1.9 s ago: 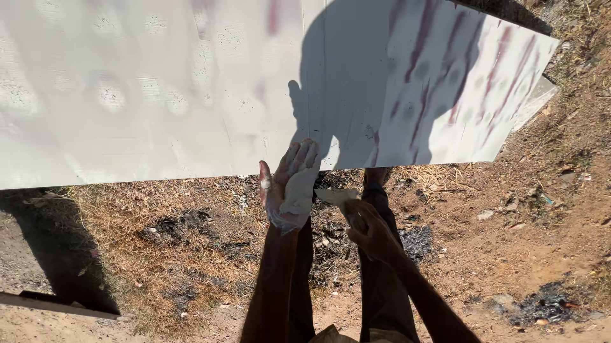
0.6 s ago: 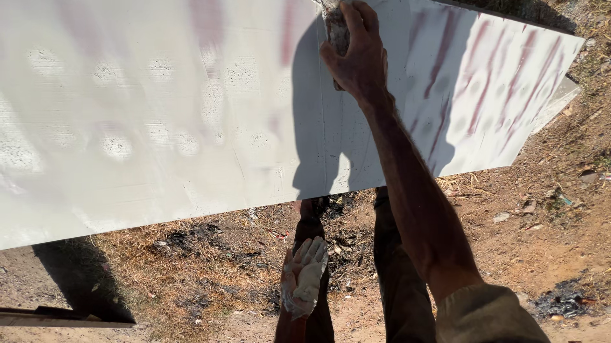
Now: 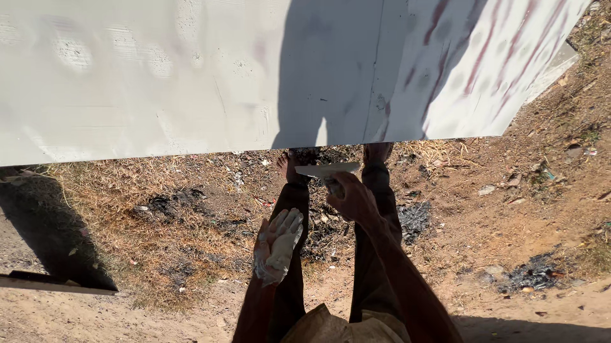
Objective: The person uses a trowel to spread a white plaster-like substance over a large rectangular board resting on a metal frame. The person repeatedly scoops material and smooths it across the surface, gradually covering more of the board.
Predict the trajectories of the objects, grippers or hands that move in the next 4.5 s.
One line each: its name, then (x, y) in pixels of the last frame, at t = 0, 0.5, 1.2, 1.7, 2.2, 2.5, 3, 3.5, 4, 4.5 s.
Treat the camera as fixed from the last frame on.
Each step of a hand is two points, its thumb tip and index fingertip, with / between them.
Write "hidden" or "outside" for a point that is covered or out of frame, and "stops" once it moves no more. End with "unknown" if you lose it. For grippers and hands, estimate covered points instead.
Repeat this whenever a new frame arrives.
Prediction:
wide plastering trowel: (330, 179) (423, 217) (417, 185) (418, 227) (429, 6) outside (408, 40) (398, 145) (410, 173) (412, 189)
left hand: (263, 224)/(288, 212) (328, 167)/(365, 164) (317, 136)/(371, 117) (368, 170)/(389, 159) (327, 244)/(337, 223) (332, 242)/(341, 231) (331, 237)/(341, 222) (332, 244)/(344, 220) (352, 178)/(362, 168) (344, 136)/(379, 115)
right hand: (329, 195)/(337, 168) (431, 250)/(409, 209) (418, 204)/(413, 168) (455, 216)/(419, 202) (418, 45)/(439, 4) (401, 27)/outside (400, 72)/(416, 32) (388, 167)/(407, 142) (404, 200)/(420, 171) (413, 215)/(416, 181)

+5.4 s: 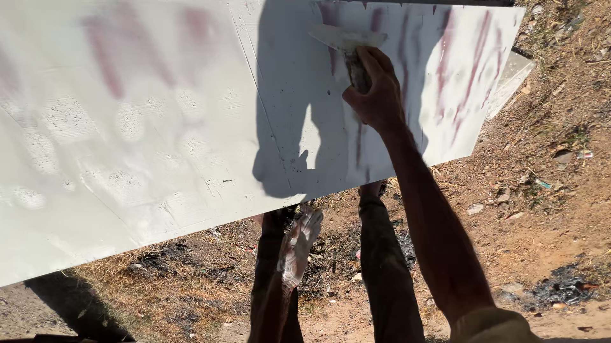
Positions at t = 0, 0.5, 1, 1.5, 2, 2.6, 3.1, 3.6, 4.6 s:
wide plastering trowel: (351, 51) (335, 18) (367, 113) (351, 175) (344, 213) (336, 93) (279, 6) (288, 10) (438, 234)
left hand: (281, 261)/(297, 228) (301, 258)/(317, 233) (303, 253)/(320, 233) (286, 229)/(300, 216) (323, 172)/(345, 167) (268, 218)/(281, 190) (268, 258)/(293, 239) (270, 254)/(295, 238) (320, 216)/(354, 180)
right hand: (353, 92)/(362, 47) (331, 58)/(346, 11) (359, 146)/(375, 114) (333, 197)/(357, 179) (350, 251)/(354, 215) (333, 126)/(348, 90) (281, 49)/outside (287, 48)/(298, 1) (464, 273)/(435, 232)

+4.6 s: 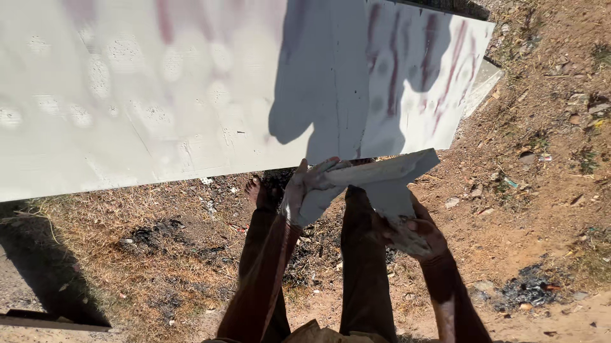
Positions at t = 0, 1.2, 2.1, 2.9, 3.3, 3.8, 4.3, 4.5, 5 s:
wide plastering trowel: (389, 193) (349, 243) (381, 81) (343, 8) (355, 41) (364, 136) (355, 168) (345, 184) (360, 173)
left hand: (288, 180)/(319, 150) (307, 162)/(373, 160) (288, 192)/(303, 182) (316, 240)/(330, 225) (320, 231)/(333, 219) (317, 227)/(330, 214) (302, 186)/(313, 170) (313, 159)/(339, 152) (294, 155)/(327, 141)
right hand: (409, 224)/(387, 192) (367, 249)/(336, 241) (385, 105)/(386, 77) (340, 34)/outside (350, 69)/(362, 34) (354, 160)/(369, 133) (356, 197)/(364, 167) (350, 219)/(350, 186) (373, 191)/(364, 168)

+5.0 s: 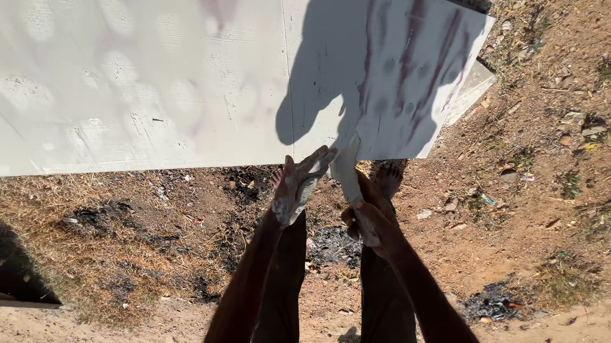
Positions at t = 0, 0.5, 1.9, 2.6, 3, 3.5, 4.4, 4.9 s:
wide plastering trowel: (350, 186) (350, 130) (345, 169) (339, 206) (330, 41) outside (329, 148) (390, 204)
left hand: (281, 156)/(320, 146) (285, 194)/(308, 180) (288, 223)/(291, 206) (274, 157)/(310, 139) (262, 189)/(290, 179) (270, 228)/(294, 218) (264, 228)/(289, 213) (302, 179)/(326, 169)
right hand: (361, 209)/(356, 181) (368, 156)/(349, 126) (336, 194)/(349, 168) (342, 240)/(345, 207) (324, 78)/(344, 43) (299, 21)/outside (327, 175)/(336, 148) (418, 231)/(387, 199)

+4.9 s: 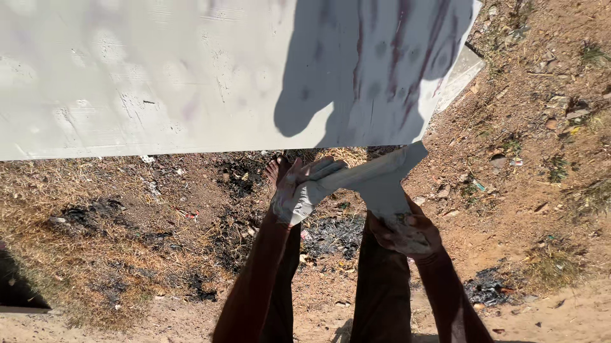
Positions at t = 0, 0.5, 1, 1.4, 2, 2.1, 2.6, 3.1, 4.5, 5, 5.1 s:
wide plastering trowel: (384, 193) (339, 182) (361, 200) (390, 124) outside outside (368, 38) (360, 143) (375, 205) (423, 28) (422, 17)
left hand: (297, 167)/(322, 158) (259, 141)/(300, 113) (312, 137)/(350, 128) (287, 184)/(314, 170) (288, 218)/(313, 210) (288, 217)/(313, 210) (291, 216)/(313, 208) (285, 222)/(304, 211) (333, 139)/(361, 132) (302, 218)/(320, 197) (304, 229)/(320, 205)
right hand: (410, 220)/(381, 188) (352, 220)/(346, 182) (389, 205)/(357, 189) (407, 143)/(387, 124) (376, 15)/outside (371, 13)/outside (362, 72)/(377, 31) (350, 168)/(366, 143) (405, 208)/(374, 194) (412, 62)/(436, 20) (413, 42)/(437, 1)

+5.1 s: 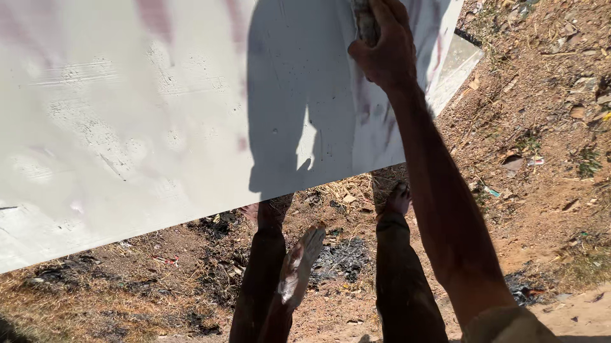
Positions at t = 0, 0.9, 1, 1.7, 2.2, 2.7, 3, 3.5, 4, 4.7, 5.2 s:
wide plastering trowel: (363, 17) (360, 63) (364, 78) (353, 172) (316, 246) (364, 223) (392, 208) (43, 17) (359, 10) (300, 7) (306, 17)
left hand: (292, 260)/(306, 229) (309, 242)/(326, 228) (309, 239)/(326, 224) (286, 221)/(301, 205) (290, 199)/(315, 191) (273, 207)/(301, 193) (263, 208)/(299, 193) (289, 209)/(314, 195) (287, 206)/(310, 194) (284, 211)/(309, 195) (285, 214)/(309, 196)
right hand: (360, 45)/outside (353, 100)/(368, 60) (357, 116)/(371, 79) (335, 196)/(357, 175) (329, 287)/(325, 249) (379, 243)/(358, 225) (404, 218)/(384, 207) (122, 60)/(58, 5) (364, 48)/(368, 2) (297, 44)/(313, 1) (302, 44)/outside

